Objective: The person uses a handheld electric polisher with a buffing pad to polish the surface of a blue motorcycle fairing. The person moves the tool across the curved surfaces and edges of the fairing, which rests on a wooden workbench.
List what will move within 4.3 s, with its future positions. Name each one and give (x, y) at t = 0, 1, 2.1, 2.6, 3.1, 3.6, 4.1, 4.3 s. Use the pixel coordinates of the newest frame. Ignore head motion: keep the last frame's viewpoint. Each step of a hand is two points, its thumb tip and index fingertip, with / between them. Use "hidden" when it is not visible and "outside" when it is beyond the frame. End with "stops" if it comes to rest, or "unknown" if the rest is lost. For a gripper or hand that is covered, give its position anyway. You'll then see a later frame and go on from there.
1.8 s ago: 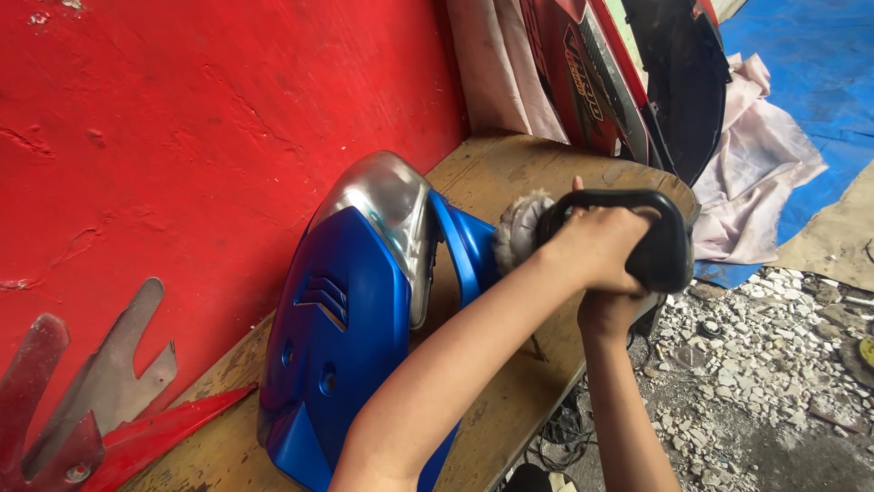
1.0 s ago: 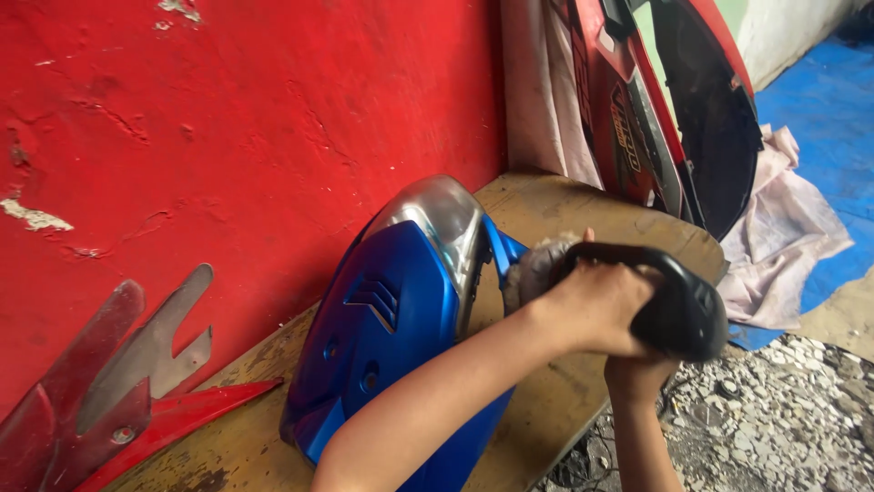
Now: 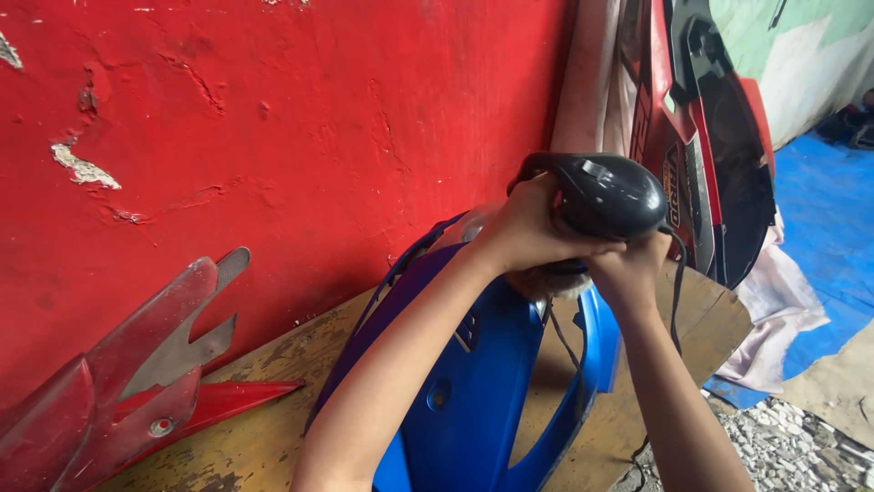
black electric polisher with wool pad: (594, 212) (587, 178) (537, 162) (476, 151) (465, 158) (418, 182) (370, 217) (337, 232)
left hand: (612, 259)/(590, 183) (603, 217)/(585, 135) (558, 189)/(541, 127) (501, 161)/(498, 120) (486, 168)/(481, 134) (436, 196)/(425, 154) (393, 232)/(383, 193) (357, 247)/(344, 205)
right hand: (581, 231)/(593, 209) (561, 197)/(572, 169) (520, 182)/(537, 145) (472, 159)/(486, 129) (460, 165)/(471, 135) (405, 193)/(420, 142) (350, 232)/(362, 187) (334, 242)/(340, 196)

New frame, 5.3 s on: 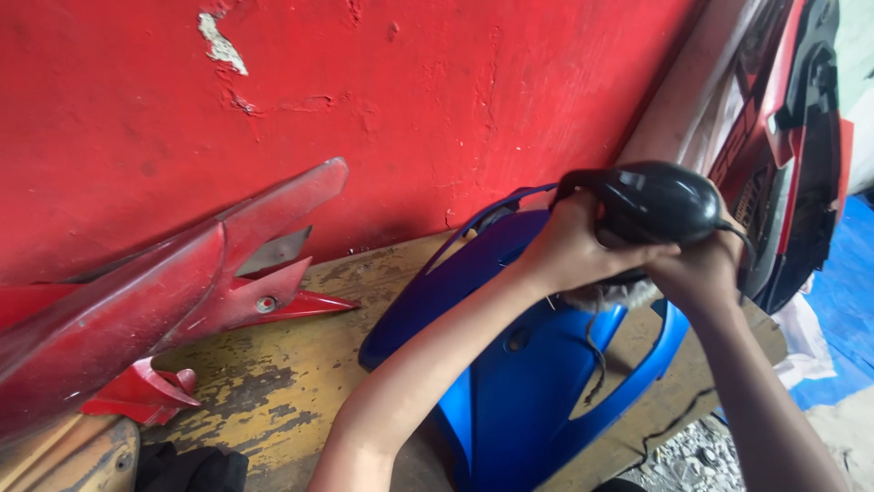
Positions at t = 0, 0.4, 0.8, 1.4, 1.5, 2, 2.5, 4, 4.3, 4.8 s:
black electric polisher with wool pad: (639, 221) (611, 285) (641, 275) (605, 294) (608, 306) (560, 279) (510, 260) (485, 318) (514, 387) (688, 403)
left hand: (663, 262)/(647, 215) (642, 331)/(624, 264) (670, 328)/(658, 257) (629, 352)/(614, 280) (628, 366)/(615, 298) (582, 328)/(578, 265) (531, 303)/(530, 252) (508, 362)/(482, 291) (533, 435)/(511, 346) (471, 268)/(456, 256)
right hand: (620, 238)/(652, 193) (589, 301)/(624, 246) (613, 298)/(659, 256) (584, 309)/(629, 256) (578, 325)/(625, 268) (541, 296)/(581, 242) (505, 279)/(533, 219) (485, 339)/(500, 275) (515, 415)/(525, 341) (708, 434)/(742, 398)

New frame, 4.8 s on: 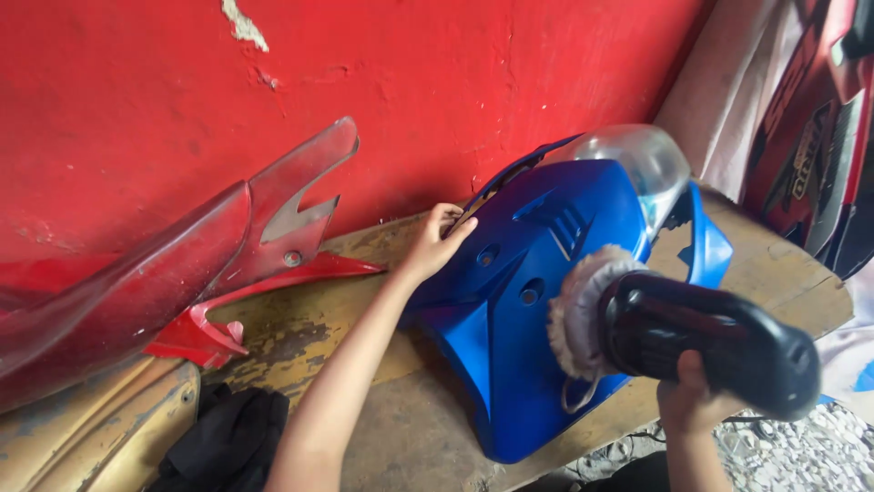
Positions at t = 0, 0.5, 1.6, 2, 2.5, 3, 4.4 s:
black electric polisher with wool pad: (676, 332) (699, 333) (748, 348) (678, 337) (678, 333) (666, 326) (666, 350)
blue motorcycle fairing: (539, 262) (549, 252) (541, 237) stops
left hand: (473, 223)/(460, 214) (521, 194)/(504, 208) (574, 292)/(563, 261) (713, 431)/(731, 317) (676, 388)/(732, 315) (661, 373)/(701, 310) (676, 398)/(726, 325)
right hand: (691, 357)/(734, 326) (709, 357)/(754, 329) (742, 352)/(791, 343) (659, 322)/(715, 305) (648, 341)/(694, 316) (618, 327)/(658, 301) (639, 349)/(686, 336)

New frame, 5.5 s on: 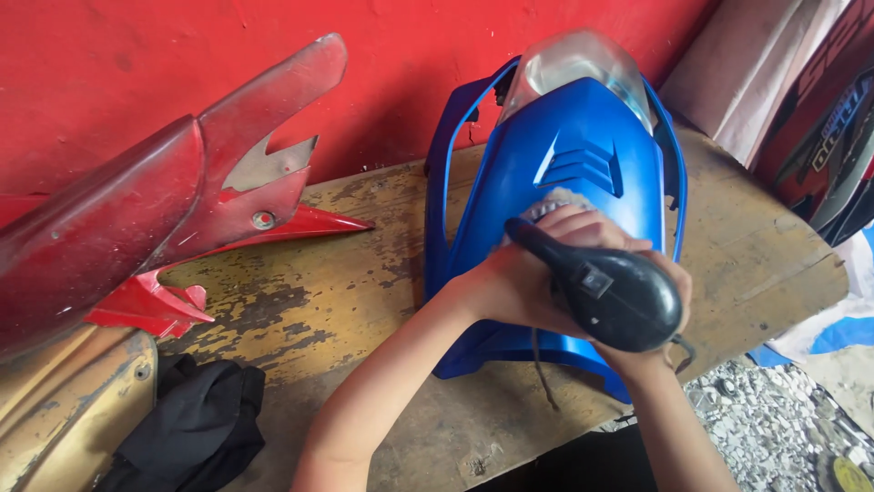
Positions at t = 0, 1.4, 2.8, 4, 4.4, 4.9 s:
black electric polisher with wool pad: (605, 283) (540, 276) (419, 249) (393, 286) (370, 311) (390, 353)
left hand: (604, 340)/(641, 256) (524, 327)/(537, 239) (443, 302)/(429, 204) (434, 315)/(395, 241) (409, 339)/(370, 268) (425, 369)/(389, 313)
right hand: (572, 294)/(631, 264) (534, 289)/(569, 240) (421, 285)/(429, 206) (398, 310)/(383, 249) (385, 343)/(360, 278) (404, 384)/(382, 321)

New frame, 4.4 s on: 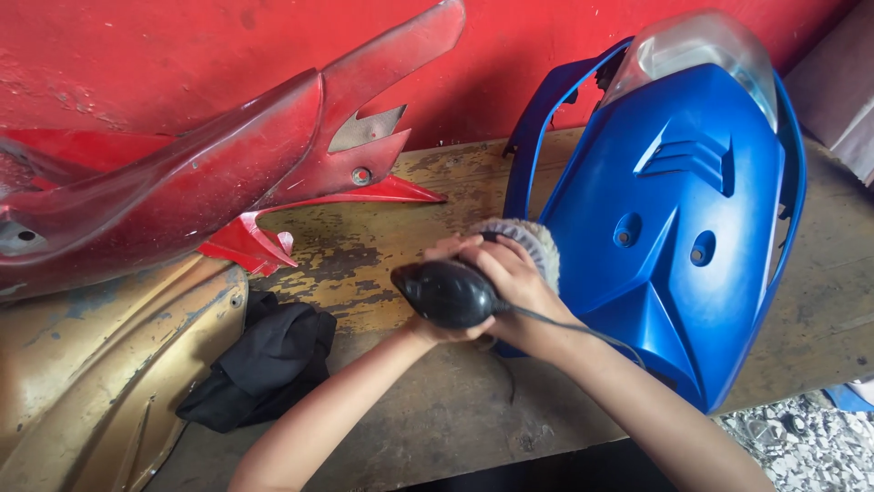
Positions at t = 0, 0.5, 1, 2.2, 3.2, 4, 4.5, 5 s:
black electric polisher with wool pad: (462, 284) (476, 329) (531, 360) (718, 337) (825, 378) (839, 322) (782, 299) (747, 247)
left hand: (494, 319)/(466, 244) (505, 350)/(478, 290) (546, 359)/(536, 328) (732, 382)/(766, 296) (831, 444)/outside (824, 382)/outside (771, 362)/(857, 265) (738, 314)/(811, 207)
right hand: (472, 318)/(461, 251) (485, 361)/(476, 296) (543, 380)/(541, 336) (712, 335)/(769, 305) (792, 362)/(844, 354) (782, 318)/outside (740, 303)/(831, 274) (716, 266)/(803, 220)

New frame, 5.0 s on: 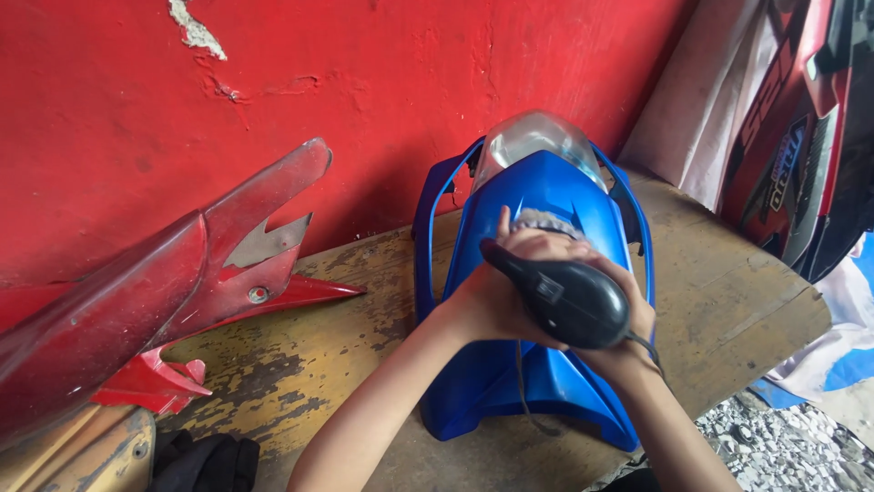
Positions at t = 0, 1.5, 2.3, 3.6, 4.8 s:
black electric polisher with wool pad: (563, 290) (601, 318) (578, 341) (582, 370) (660, 390)
left hand: (570, 350)/(587, 252) (598, 378)/(621, 279) (597, 388)/(607, 305) (588, 438)/(605, 331) (659, 446)/(695, 354)
right hand: (552, 309)/(596, 259) (573, 334)/(622, 285) (572, 344)/(600, 318) (569, 393)/(604, 343) (639, 385)/(685, 369)

